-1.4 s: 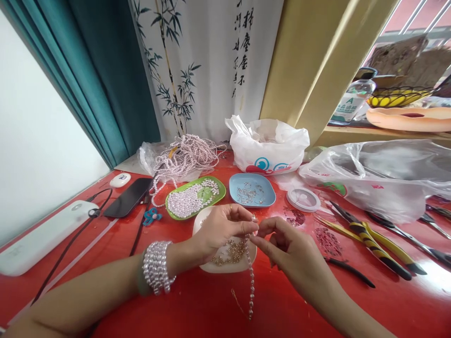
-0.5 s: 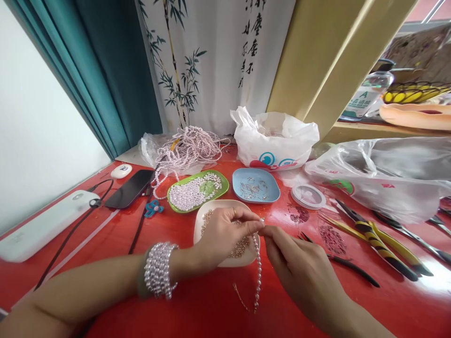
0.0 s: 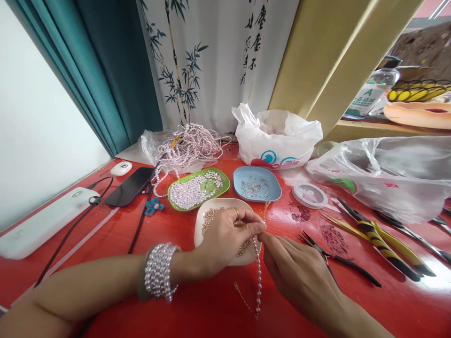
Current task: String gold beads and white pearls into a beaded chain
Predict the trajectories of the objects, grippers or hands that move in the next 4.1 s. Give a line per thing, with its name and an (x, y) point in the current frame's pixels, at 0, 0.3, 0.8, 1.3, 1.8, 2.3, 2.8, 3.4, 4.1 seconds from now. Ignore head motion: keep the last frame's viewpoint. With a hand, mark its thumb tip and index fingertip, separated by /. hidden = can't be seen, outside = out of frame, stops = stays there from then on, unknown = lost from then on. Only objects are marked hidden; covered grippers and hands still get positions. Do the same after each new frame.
pearl and gold bead chain: (259, 276) (258, 276) (252, 275) (245, 268) (242, 272) (243, 276) (244, 275) (242, 266) (243, 264)
small black pliers: (331, 259) (331, 259) (331, 259) (331, 259) (331, 259) (331, 259) (332, 262) (316, 258) (302, 254)
left hand: (266, 223)/(263, 227) (265, 224)/(263, 230) (266, 219)/(265, 222) (262, 210)/(269, 221) (267, 223)/(265, 230) (266, 226)/(269, 228) (269, 229)/(269, 230) (266, 222)/(267, 222) (265, 221)/(266, 220)
right hand: (269, 244)/(255, 239) (267, 247)/(252, 241) (272, 231)/(259, 218) (279, 215)/(277, 222) (279, 215)/(281, 226) (286, 203)/(282, 208) (325, 281)/(333, 255) (326, 269)/(307, 242) (304, 262)/(293, 274)

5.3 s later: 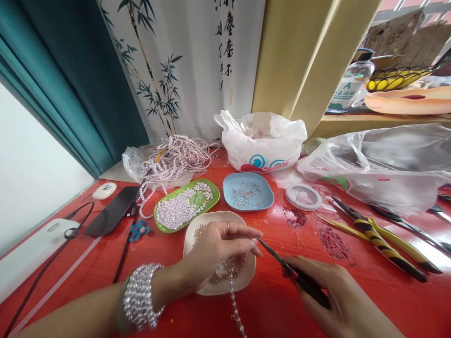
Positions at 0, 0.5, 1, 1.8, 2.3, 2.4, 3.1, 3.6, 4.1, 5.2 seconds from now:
pearl and gold bead chain: (232, 289) (233, 297) (243, 316) (224, 337) (217, 334) (218, 335) outside outside (224, 326) (225, 313)
small black pliers: (296, 275) (315, 259) (367, 334) stops
yellow and black long-nose pliers: (379, 237) (379, 237) (379, 237) (379, 237) (379, 237) (379, 237) (379, 237) (379, 237) (374, 231) (398, 237)
left hand: (256, 241)/(258, 235) (258, 242)/(253, 213) (265, 264)/(269, 240) (272, 329)/(280, 319) (267, 304)/(268, 308) (276, 294)/(267, 304) (283, 311)/(289, 308) (282, 334)/outside (281, 287)/(272, 294) (272, 264)/(264, 278)
right hand: (295, 281)/(285, 290) (311, 265)/(305, 248) (266, 294)/(257, 281) (296, 309)/(298, 328) (300, 312)/outside (300, 309)/(310, 335) (324, 312)/(329, 337) (352, 337)/outside (360, 236)/(372, 237) (391, 254)/(407, 268)

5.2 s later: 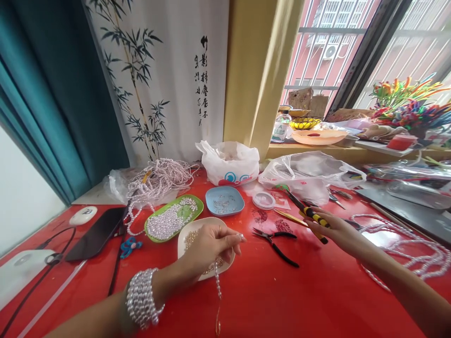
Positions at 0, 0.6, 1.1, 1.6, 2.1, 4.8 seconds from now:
pearl and gold bead chain: (217, 276) (215, 262) (214, 264) (217, 259) (220, 269) (225, 295)
yellow and black long-nose pliers: (311, 215) (284, 248) (273, 249) (273, 247) (281, 252) (280, 279)
left hand: (243, 235)/(240, 249) (233, 219)/(234, 225) (235, 222)/(236, 229) (236, 223)/(237, 231) (247, 244)/(249, 256) (259, 260)/(260, 280)
right hand: (303, 221)/(313, 229) (288, 275)/(270, 255) (279, 271)/(262, 233) (290, 268)/(266, 245) (290, 262)/(265, 250) (291, 299)/(265, 275)

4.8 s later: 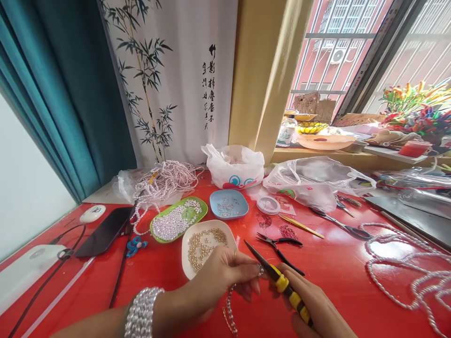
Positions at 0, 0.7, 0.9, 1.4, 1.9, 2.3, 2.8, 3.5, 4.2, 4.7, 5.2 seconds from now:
pearl and gold bead chain: (229, 300) (234, 299) (234, 298) (222, 290) (220, 284) (217, 290) (219, 282) (220, 280) (221, 280) (222, 281) (220, 284)
yellow and black long-nose pliers: (285, 285) (267, 282) (277, 270) (318, 235) (317, 231) stops
yellow tweezers: (301, 226) (301, 226) (301, 226) (301, 226) (301, 226) (291, 216) (276, 200) (249, 233) (260, 250) (261, 253) (266, 229)
left hand: (263, 266)/(264, 286) (258, 260)/(259, 271) (258, 257)/(259, 267) (251, 246)/(255, 257) (247, 241)/(251, 243) (251, 243)/(254, 240) (244, 230)/(248, 229) (240, 226)/(241, 226) (240, 229)/(240, 229) (241, 230)/(242, 229) (242, 229)/(234, 226)
right hand: (296, 308)/(269, 282) (274, 303)/(270, 299) (290, 289)/(286, 283) (310, 239)/(315, 232) (279, 256)/(276, 242) (287, 218)/(285, 222) (274, 190)/(277, 206) (243, 225)/(249, 250) (241, 231)/(251, 248) (240, 231)/(251, 251) (246, 225)/(241, 228)

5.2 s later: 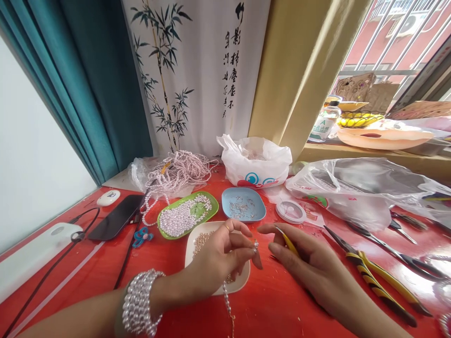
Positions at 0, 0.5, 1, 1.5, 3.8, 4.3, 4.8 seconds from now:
pearl and gold bead chain: (225, 288) (226, 291) (225, 289) (218, 302) (225, 254) stops
yellow tweezers: (290, 245) (286, 251) (283, 253) (278, 252) (277, 265) stops
left hand: (259, 247)/(248, 239) (261, 252)/(241, 247) (260, 251)/(239, 245) (260, 255)/(257, 251) unknown
right hand: (265, 243)/(258, 243) (257, 250)/(262, 267) (259, 248)/(260, 262) (264, 249)/(262, 257) unknown

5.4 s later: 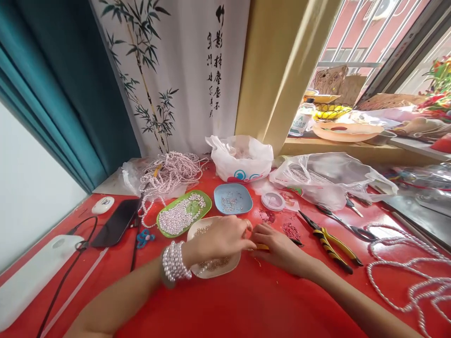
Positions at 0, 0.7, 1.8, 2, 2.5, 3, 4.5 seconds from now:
pearl and gold bead chain: (209, 263) (261, 205) (255, 203) (247, 192) (242, 191) (223, 196) (246, 301)
left hand: (253, 243)/(249, 235) (241, 230)/(241, 234) (244, 222)/(240, 232) (237, 203)/(245, 212) (240, 205)/(249, 199) (237, 203)/(246, 201) (269, 265)/(268, 266)
right hand: (253, 250)/(253, 251) (275, 189)/(280, 203) (281, 187)/(277, 190) (277, 188)/(272, 190) (244, 216)/(242, 223) (241, 217)/(240, 225) (267, 256)/(273, 267)

